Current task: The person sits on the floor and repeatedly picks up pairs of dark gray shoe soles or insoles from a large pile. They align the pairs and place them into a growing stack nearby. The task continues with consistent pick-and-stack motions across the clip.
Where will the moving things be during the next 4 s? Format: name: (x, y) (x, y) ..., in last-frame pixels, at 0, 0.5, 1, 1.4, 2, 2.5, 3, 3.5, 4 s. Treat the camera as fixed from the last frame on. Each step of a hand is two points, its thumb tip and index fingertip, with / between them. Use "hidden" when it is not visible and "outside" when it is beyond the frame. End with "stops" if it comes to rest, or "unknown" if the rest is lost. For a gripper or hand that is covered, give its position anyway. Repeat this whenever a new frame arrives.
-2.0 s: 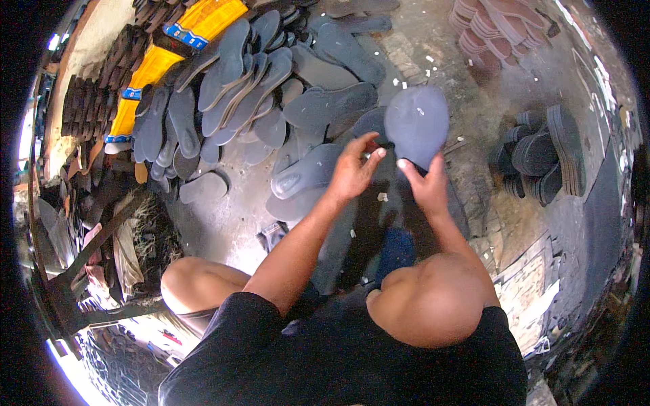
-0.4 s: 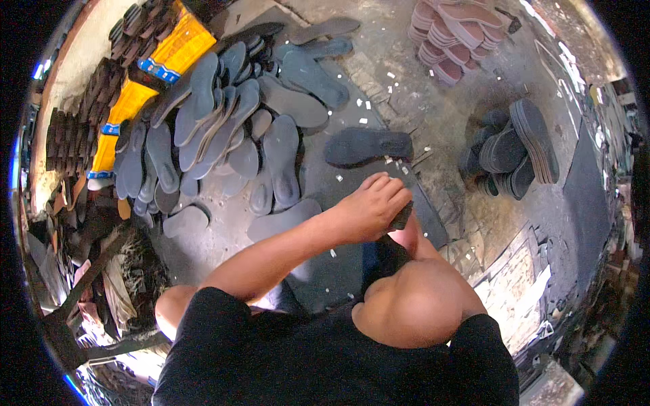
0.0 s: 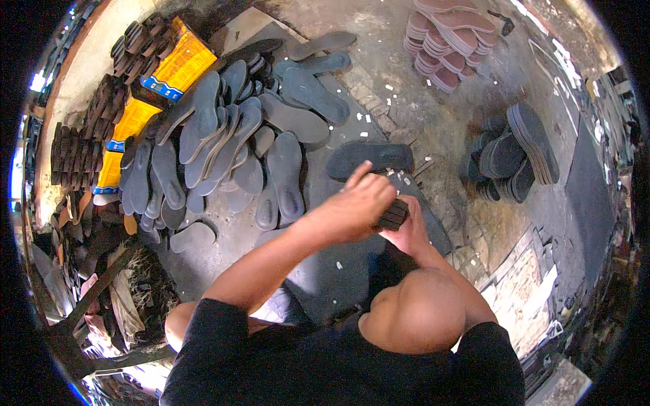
stack of dark gray soles: (392, 213) (376, 185) (433, 215) (526, 147) (534, 139) stops
stack of dark gray soles: (370, 159) (370, 159) (370, 159) (370, 159) (365, 154) (385, 172) (387, 168) (357, 141) (388, 166)
stack of dark gray soles: (285, 175) (285, 175) (285, 175) (285, 175) (285, 175) (285, 175) (285, 175) (296, 171) (328, 196)
gray sole: (284, 243) (284, 243) (284, 243) (284, 243) (284, 243) (331, 232) (310, 173) hidden hidden
left hand: (374, 223)/(384, 194) (376, 211)/(365, 170) (412, 220)/(406, 158) (342, 221)/(340, 183) (373, 248)/(388, 223) (338, 240)/(348, 219) (318, 165)/(280, 167) (298, 178)/(292, 175) (295, 204)/(267, 197)
right hand: (378, 228)/(395, 198) (372, 227)/(388, 196) (462, 214)/(466, 192) (548, 187)/(540, 185) (378, 170)/(380, 137) (367, 233)/(374, 204) (397, 186)/(408, 158) (358, 174)/(382, 139) (378, 196)/(399, 174)

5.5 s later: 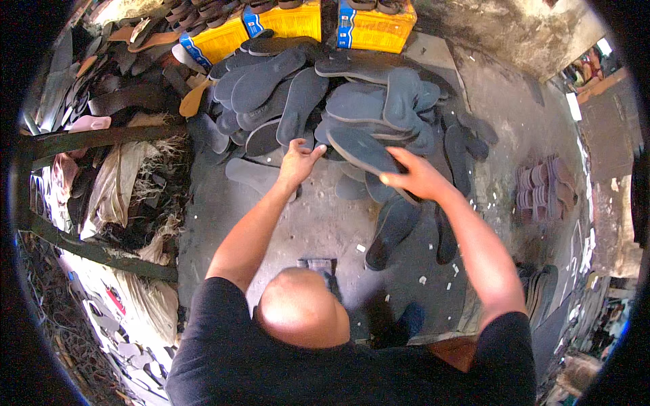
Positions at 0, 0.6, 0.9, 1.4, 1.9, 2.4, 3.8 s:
stack of dark gray soles: (368, 157) (384, 103) (448, 114) (456, 202) (477, 224) (466, 205) (476, 249)
light gray sole: (254, 176) (254, 176) (254, 176) (254, 176) (254, 176) (282, 156) hidden
left hand: (325, 153)/(305, 145) (317, 113)/(311, 101) (329, 106)/(319, 92) (359, 148)/(341, 118) (379, 255)/(376, 225) (275, 179)/(277, 161) (437, 177)/(429, 164)
right hand: (388, 180)/(394, 150) (391, 125)/(399, 101) (449, 141)/(470, 121) (447, 222)/(460, 213) (470, 235)/(479, 228) (460, 222)/(468, 211) (462, 266)/(484, 268)

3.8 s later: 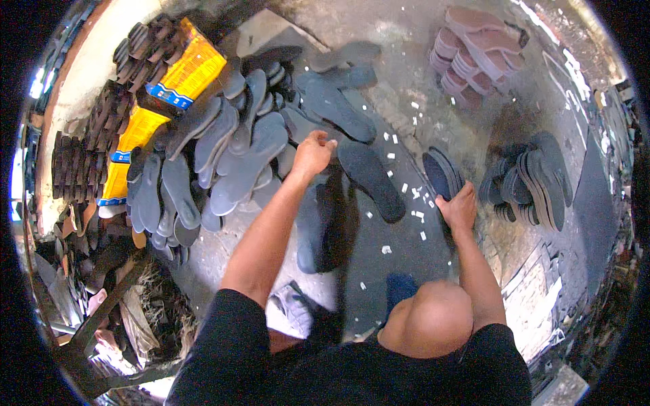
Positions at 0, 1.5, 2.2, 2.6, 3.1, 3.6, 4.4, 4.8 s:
stack of dark gray soles: (443, 175) (465, 175) (466, 161) (475, 142) (462, 147) (460, 164) (567, 193) (572, 200)
stack of dark gray soles: (313, 225) (326, 203) (331, 207) (328, 200) (331, 207) (337, 195) (324, 197) (362, 191)
left hand: (336, 143)/(324, 135) (339, 217)/(314, 212) (349, 216)/(323, 205) (334, 221)/(311, 216) (336, 226)/(315, 220) (335, 224)/(314, 216) (324, 222)/(304, 216) (358, 219)/(340, 203)
right hand: (443, 199)/(469, 185) (446, 185)/(476, 172) (451, 169)/(482, 165) (460, 164)/(490, 155) (454, 159)/(481, 152) (450, 169)/(475, 165) (575, 184)/(566, 187) (547, 181)/(563, 176)

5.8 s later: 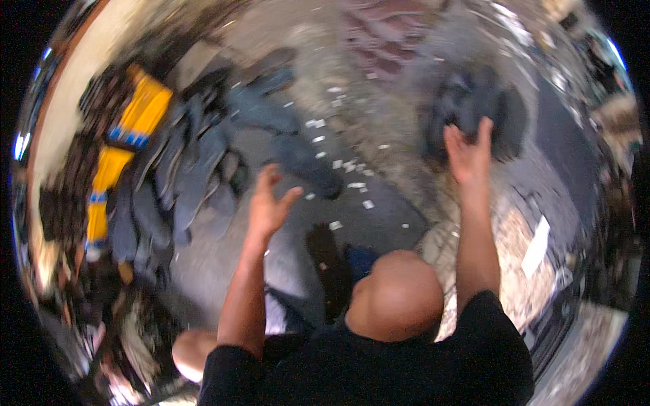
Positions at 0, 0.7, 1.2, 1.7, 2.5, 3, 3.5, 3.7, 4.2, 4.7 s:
dark gray sole: (244, 143) (243, 142) (277, 143) (325, 147) (350, 138) (318, 159) (311, 162) (301, 168) (283, 173) (283, 170)
dark gray sole: hidden hidden hidden hidden (275, 180) (306, 192) stops
left hand: (297, 193)/(273, 169) (271, 165)/(262, 135) (259, 122)/(269, 127) (251, 163)/(241, 159) (250, 201)/(247, 168) (257, 200)/(246, 182) (214, 214)/(207, 221) (214, 205)/(205, 208) (181, 171)/(170, 168) (162, 172)/(142, 153)
right hand: (482, 123)/(458, 127) (331, 183)/(342, 157) (306, 198)/(318, 149) (333, 186)/(346, 152) (350, 175)/(369, 147) (331, 200)/(337, 169) (321, 196)/(329, 164) (319, 201)/(322, 169) (310, 209)/(308, 177) (312, 212)/(310, 179)

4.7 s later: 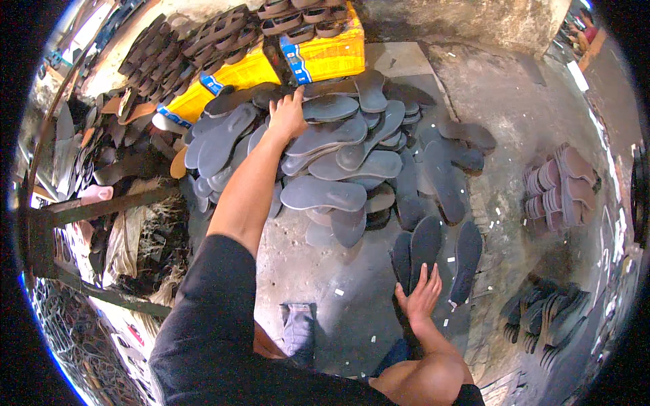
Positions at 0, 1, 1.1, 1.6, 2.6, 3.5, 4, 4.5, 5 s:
stack of blue-gray soles: hidden hidden hidden hidden (464, 212) (482, 269) (495, 271) (439, 258) (400, 263)
bunch of dark gray soles: hidden (444, 238) (443, 242) hidden hidden (417, 268) (408, 249) (387, 256) (375, 282)
left hand: (304, 126)/(299, 89) (404, 264)/(404, 236) (406, 262)/(404, 237) (446, 136)/(440, 112) (444, 249)/(435, 237) (399, 285)/(383, 246) (397, 257)/(369, 226) (382, 265)/(351, 243) (357, 259)/(339, 250)
right hand: (400, 286)/(426, 264) (389, 289)/(418, 266) (388, 290)/(418, 267) (388, 272)/(399, 247) (436, 261)/(431, 259) (474, 284)/(480, 280) (487, 283)/(491, 281) (435, 278)/(449, 271) (411, 284)/(417, 270)

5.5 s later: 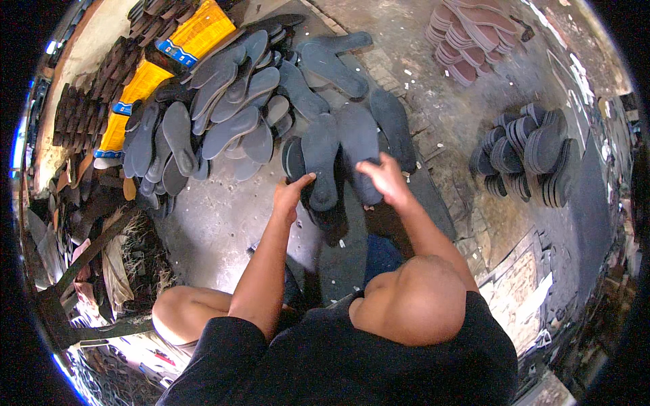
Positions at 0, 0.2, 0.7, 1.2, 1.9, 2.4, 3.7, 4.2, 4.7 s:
stack of blue-gray soles: (361, 147) (398, 129) (377, 119) (374, 137) (390, 169) (433, 211) (397, 190) (386, 165) (377, 172)
bunch of dark gray soles: (319, 162) (321, 162) (319, 144) (306, 157) stops
left hand: (311, 177)/(294, 178) (318, 172)/(290, 171) (327, 174)/(298, 160) (292, 146)/(274, 153) (357, 171)/(355, 135) (416, 225)/(428, 208) (406, 208)/(408, 167) (387, 166)/(373, 142) (380, 174)/(364, 153)
right hand: (360, 164)/(367, 155) (397, 141)/(409, 135) (376, 150)/(402, 137) (379, 165)/(398, 146) (399, 202)/(418, 172) (399, 221)/(414, 190) (382, 216)/(394, 190) (459, 172)/(491, 199) (470, 159)/(502, 190)

